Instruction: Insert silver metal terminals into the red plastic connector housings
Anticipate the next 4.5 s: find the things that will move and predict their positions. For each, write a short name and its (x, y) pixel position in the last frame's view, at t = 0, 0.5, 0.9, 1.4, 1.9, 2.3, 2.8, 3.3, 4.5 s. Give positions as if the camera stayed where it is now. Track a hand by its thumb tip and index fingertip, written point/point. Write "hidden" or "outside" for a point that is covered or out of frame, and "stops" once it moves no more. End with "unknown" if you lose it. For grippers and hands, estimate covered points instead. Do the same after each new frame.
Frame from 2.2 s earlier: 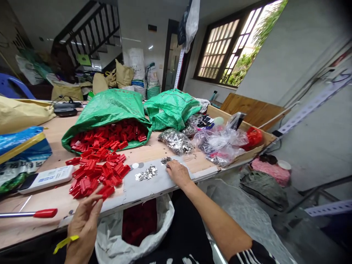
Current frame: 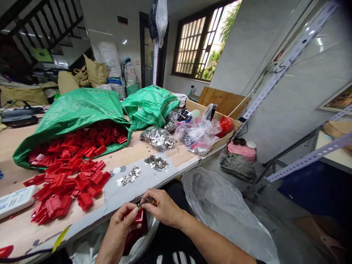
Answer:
red plastic connector housing: (139, 216) (139, 217) (134, 208) (131, 204) (131, 210) (133, 216) (132, 213) (133, 216) (130, 211)
small yellow-handled screwdriver: (147, 199) (150, 201) (156, 196) (150, 194) (144, 198) (142, 205) (145, 197) (146, 198) (140, 196)
left hand: (139, 207)/(138, 211) (141, 209)/(140, 212) (143, 210)/(139, 201) (136, 209)/(130, 197) (127, 203)/(135, 196) (130, 203)/(138, 209) (131, 206)/(138, 194) (131, 207)/(139, 193) (134, 212)/(132, 201)
right hand: (144, 206)/(142, 205) (145, 207)/(142, 207) (148, 200)/(147, 200) (144, 199)/(144, 199) (140, 201)/(137, 202) (141, 208)/(133, 208) (142, 203)/(141, 205) (136, 207)/(144, 205) (131, 208)/(137, 199)

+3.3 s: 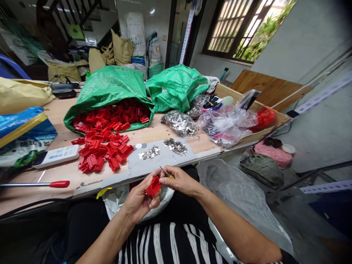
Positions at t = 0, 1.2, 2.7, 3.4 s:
red plastic connector housing: (154, 186) (151, 181) (133, 176) (134, 170)
small yellow-handled screwdriver: (167, 174) (161, 171) hidden (151, 158)
left hand: (153, 179)/(160, 169) (155, 183)/(154, 174) (134, 177)/(133, 171) (136, 174)/(134, 163)
right hand: (159, 180)/(165, 180) (153, 179)/(157, 174) (143, 156)/(142, 156) (146, 163)/(145, 163)

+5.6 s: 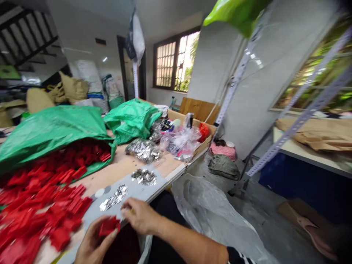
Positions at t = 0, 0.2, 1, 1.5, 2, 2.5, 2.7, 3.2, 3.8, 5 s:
red plastic connector housing: (109, 226) (105, 219) (105, 216) (100, 219) (103, 219) (101, 219) (100, 220) (102, 220) stops
small yellow-handled screwdriver: (129, 207) (131, 205) (126, 208) (119, 217) (119, 218) (119, 209) (122, 210) (119, 217) (115, 219) hidden
silver metal terminal: hidden hidden (117, 214) (112, 221) hidden hidden hidden hidden hidden hidden
left hand: (117, 225)/(111, 215) (113, 220)/(111, 207) (110, 222)/(108, 204) (107, 223)/(105, 201) (104, 225)/(104, 204) (108, 225)/(105, 206) (107, 224)/(107, 210) (108, 224)/(110, 207) (108, 224)/(111, 210) (107, 226)/(112, 208)
right hand: (124, 214)/(122, 211) (130, 206)/(123, 205) (119, 216)/(118, 213) (117, 221)/(111, 222) (116, 222)/(111, 226) (119, 213)/(114, 214) (121, 213)/(115, 213) (121, 217)/(114, 220) (119, 218)/(115, 222) (115, 219)/(111, 222)

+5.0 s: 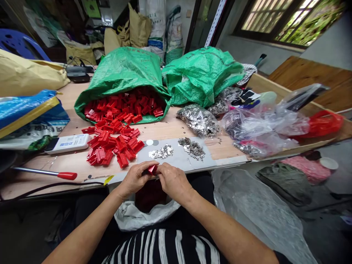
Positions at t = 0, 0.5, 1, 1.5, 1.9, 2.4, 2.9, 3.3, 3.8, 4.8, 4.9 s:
red plastic connector housing: (152, 169) (145, 176) (149, 185) (150, 182) (152, 185) (148, 194) hidden hidden hidden hidden hidden
red plastic connector housing: (130, 153) (130, 153) (130, 153) (130, 153) (130, 153) (130, 153) (130, 153) (128, 156) (147, 190) (149, 194) (149, 194)
left hand: (153, 175)/(159, 164) (152, 177)/(150, 172) (145, 178)/(149, 178) (145, 176)/(150, 177) (149, 178)/(151, 178) (155, 191)/(150, 190) (152, 192)/(149, 188) (137, 183)/(142, 180) (150, 192)/(149, 185) (153, 195)/(150, 186) (153, 195)/(150, 186)
right hand: (160, 174)/(156, 173) (169, 177)/(164, 171) (157, 189)/(151, 179) (158, 185)/(153, 177) (155, 188)/(155, 180) (158, 191)/(156, 180) (137, 163)/(135, 155) (134, 163)/(133, 160) (175, 175)/(171, 170) (187, 158)/(185, 154) (190, 155)/(187, 151)

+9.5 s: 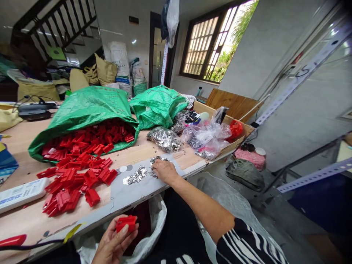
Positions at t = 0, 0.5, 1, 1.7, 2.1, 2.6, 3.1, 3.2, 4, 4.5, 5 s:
red plastic connector housing: (127, 224) (127, 227) (123, 223) (125, 210) (125, 210) (124, 214) (124, 213) (122, 214) (126, 215) (124, 215) (124, 219)
small yellow-handled screwdriver: hidden hidden hidden (140, 200) (138, 202) (141, 204) (143, 199) (140, 202) (142, 207) (142, 204) (141, 204)
left hand: (128, 224)/(127, 217) (129, 227)/(127, 218) (127, 224)/(122, 215) (129, 214)/(125, 200) (129, 213)/(126, 201) (128, 216)/(123, 204) (126, 218)/(122, 205) (126, 218)/(123, 205) (130, 220)/(129, 206) (129, 219)/(126, 206) (129, 222)/(124, 209)
right hand: (154, 169)/(152, 170) (158, 167)/(155, 166) (155, 166)/(153, 166) (136, 204)/(134, 206) (136, 205)/(134, 207) (134, 207)/(130, 211) (132, 207)/(135, 210) (132, 209)/(135, 212) (135, 217)/(134, 220) (135, 212)/(135, 214) (131, 215)/(136, 212)

